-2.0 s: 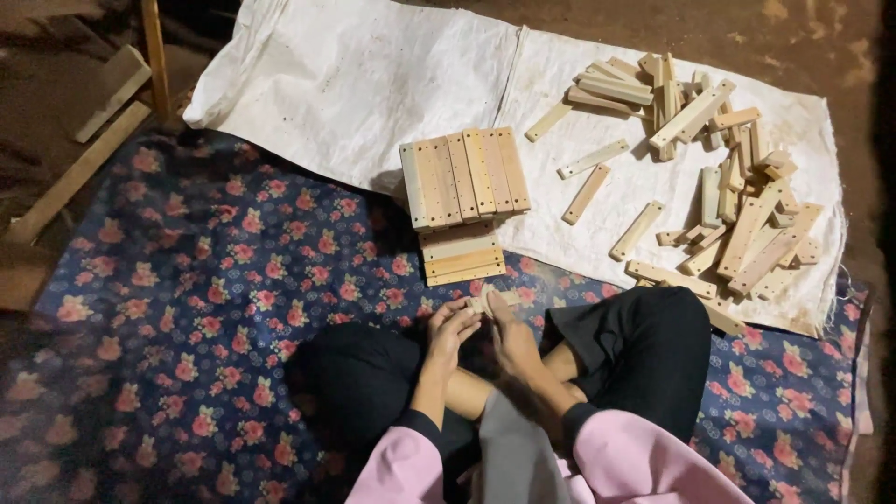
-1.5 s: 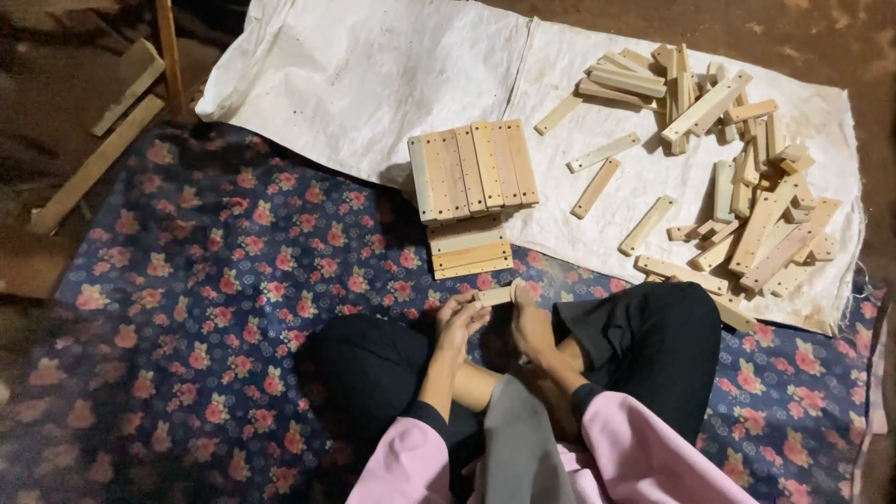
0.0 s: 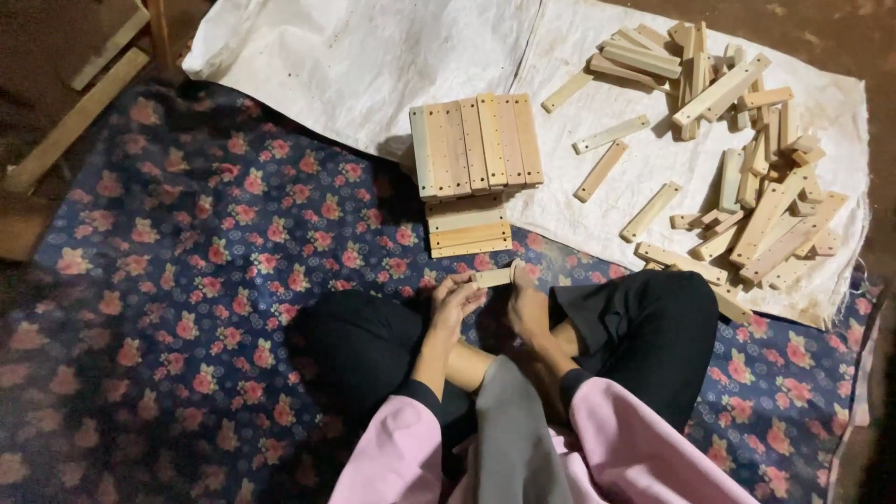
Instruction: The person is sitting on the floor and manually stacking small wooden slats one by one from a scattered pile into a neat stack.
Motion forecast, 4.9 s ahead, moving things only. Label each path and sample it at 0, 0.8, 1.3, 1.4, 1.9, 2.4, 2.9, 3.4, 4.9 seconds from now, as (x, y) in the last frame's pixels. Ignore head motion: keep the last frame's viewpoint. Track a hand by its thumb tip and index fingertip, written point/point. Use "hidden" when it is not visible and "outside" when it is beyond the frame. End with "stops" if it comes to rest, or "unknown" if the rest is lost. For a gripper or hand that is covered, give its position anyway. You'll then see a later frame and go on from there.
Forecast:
piece of sandpaper: (517, 270) (501, 272) (477, 279) (509, 270) (526, 274) (525, 268) (501, 274) (492, 277) (526, 267)
left hand: (476, 284)/(473, 276) (474, 285)/(472, 276) (467, 282)/(465, 273) (470, 283)/(468, 274) (485, 285)/(470, 274) (488, 293)/(479, 282) (487, 293)/(480, 282) (486, 294)/(481, 282) (496, 301)/(483, 281)
right hand: (514, 292)/(513, 263) (501, 293)/(494, 266) (488, 310)/(478, 276) (507, 294)/(501, 282) (529, 291)/(526, 265) (531, 288)/(526, 262) (505, 303)/(495, 272) (502, 310)/(498, 300) (529, 291)/(525, 263)

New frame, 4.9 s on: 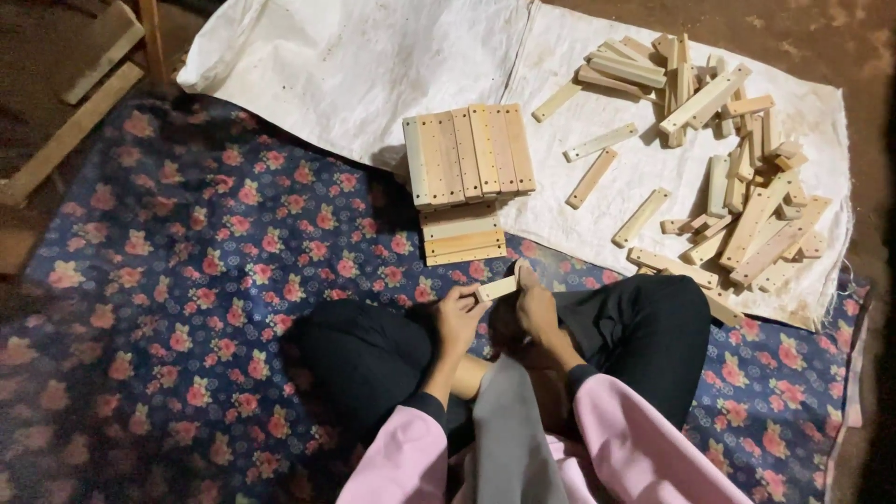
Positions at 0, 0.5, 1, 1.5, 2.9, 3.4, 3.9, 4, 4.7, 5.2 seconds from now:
piece of sandpaper: (521, 270) (488, 287) (495, 280) (526, 273) (498, 280) (526, 276) (500, 276) (488, 281) (520, 263) (494, 280)
right hand: (525, 293)/(520, 267) (494, 317)/(481, 286) (502, 309)/(493, 278) (523, 288)/(522, 269) (507, 308)/(497, 277) (522, 289)/(520, 272) (499, 299)/(495, 277) (491, 304)/(486, 290) (526, 285)/(520, 263) (497, 310)/(493, 284)

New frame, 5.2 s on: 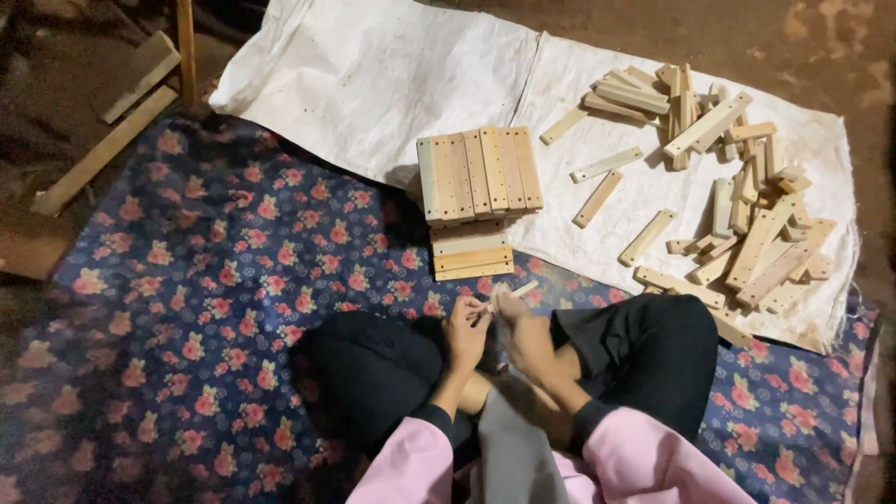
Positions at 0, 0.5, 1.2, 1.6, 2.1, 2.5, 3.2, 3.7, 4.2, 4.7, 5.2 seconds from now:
pale wooden slat: (514, 294) (505, 299) (490, 293) (476, 275) (473, 263) (475, 259) (467, 267) stops
tan wooden slat: (598, 199) (598, 199) (598, 199) (598, 199) (598, 199) (598, 199) (598, 199) (582, 219) (529, 273) (497, 294) (505, 294)
piece of sandpaper: (500, 295) (505, 294) (559, 271) (551, 264) (546, 258) (548, 261) (621, 195) (602, 200) (567, 248) (521, 286) (487, 290)
left hand: (490, 315)/(479, 307) (494, 313)/(488, 305) (477, 295)/(472, 285) (471, 286)/(449, 272) (476, 283)/(447, 265) (475, 289)/(442, 268) (579, 255)/(549, 245) (567, 266)/(543, 251) (499, 293)/(486, 279) (477, 302)/(474, 286) (481, 304)/(475, 289)
right hand: (502, 325)/(499, 300) (509, 317)/(503, 304) (560, 276)/(571, 270) (560, 268)/(571, 272) (551, 265)/(564, 263) (551, 265)/(564, 262) (624, 203)/(634, 196) (605, 204)/(607, 203) (571, 258)/(573, 252) (527, 301)/(526, 285) (493, 321)/(487, 289)

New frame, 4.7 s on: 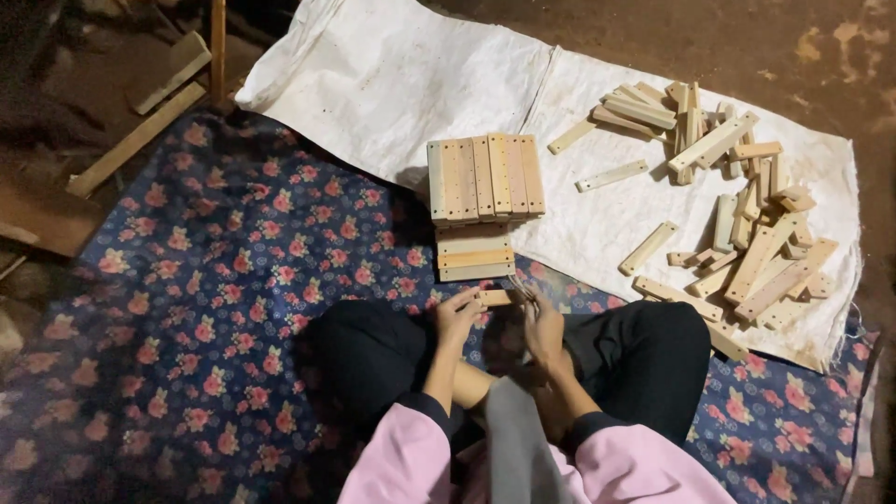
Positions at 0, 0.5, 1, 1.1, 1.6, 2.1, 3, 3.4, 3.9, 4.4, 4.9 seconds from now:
piece of sandpaper: (522, 291) (488, 293) (525, 291) (505, 290) (503, 291) (521, 291) (491, 290) (500, 291) (527, 286) (494, 291) (517, 285)
right hand: (528, 305)/(527, 291) (493, 324)/(488, 292) (521, 314)/(519, 286) (506, 317)/(501, 289) (498, 319)/(500, 291) (518, 306)/(517, 287) (501, 321)/(487, 290) (505, 320)/(494, 295) (526, 310)/(518, 285) (504, 324)/(490, 294) (515, 322)/(511, 283)

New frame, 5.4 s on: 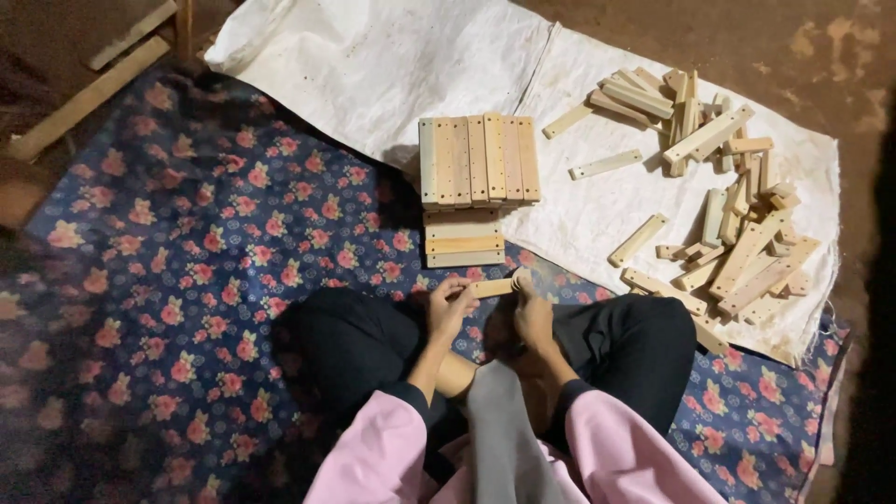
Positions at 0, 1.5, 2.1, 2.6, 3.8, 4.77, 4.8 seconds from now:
piece of sandpaper: (521, 279) (533, 279) (500, 282) (488, 283) (513, 276) (479, 287) (480, 283)
right hand: (520, 295)/(516, 278) (525, 295)/(527, 270) (498, 309)/(494, 280) (497, 313)/(483, 280) (514, 301)/(509, 272) (495, 311)/(479, 283) (494, 313)/(477, 284)

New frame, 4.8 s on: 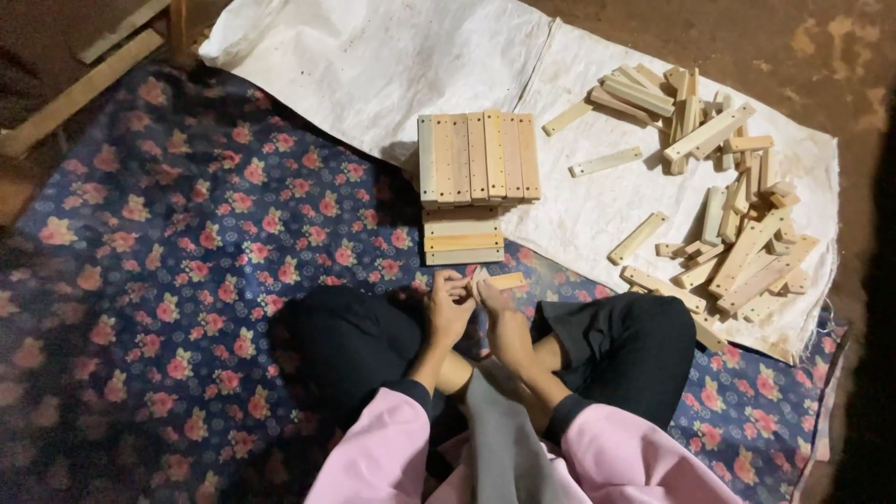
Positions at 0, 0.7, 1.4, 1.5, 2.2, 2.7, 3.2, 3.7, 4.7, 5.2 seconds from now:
tan wooden slat: (498, 283) (499, 279) (497, 279) (493, 280) (496, 287) (502, 285) (501, 284) (493, 289) (491, 280) (483, 271)
piece of sandpaper: (479, 281) (480, 281) (479, 279) (493, 274) (518, 274) (492, 277) (486, 280) (514, 275) (552, 262) (547, 269)
left hand: (477, 295)/(459, 279) (481, 288)/(465, 275) (473, 295)/(464, 277) (474, 295)/(462, 276) (479, 296)/(465, 289) (479, 294)/(461, 289) (476, 296)/(460, 290) (479, 297)/(461, 290) (462, 283)/(455, 273) (455, 276)/(443, 261)
right hand: (493, 311)/(476, 282) (486, 308)/(473, 282) (490, 316)/(476, 278) (499, 286)/(485, 293) (523, 304)/(515, 268) (504, 311)/(486, 274) (498, 316)/(483, 275) (523, 303)/(512, 271) (562, 273)/(566, 264) (554, 279)/(566, 280)

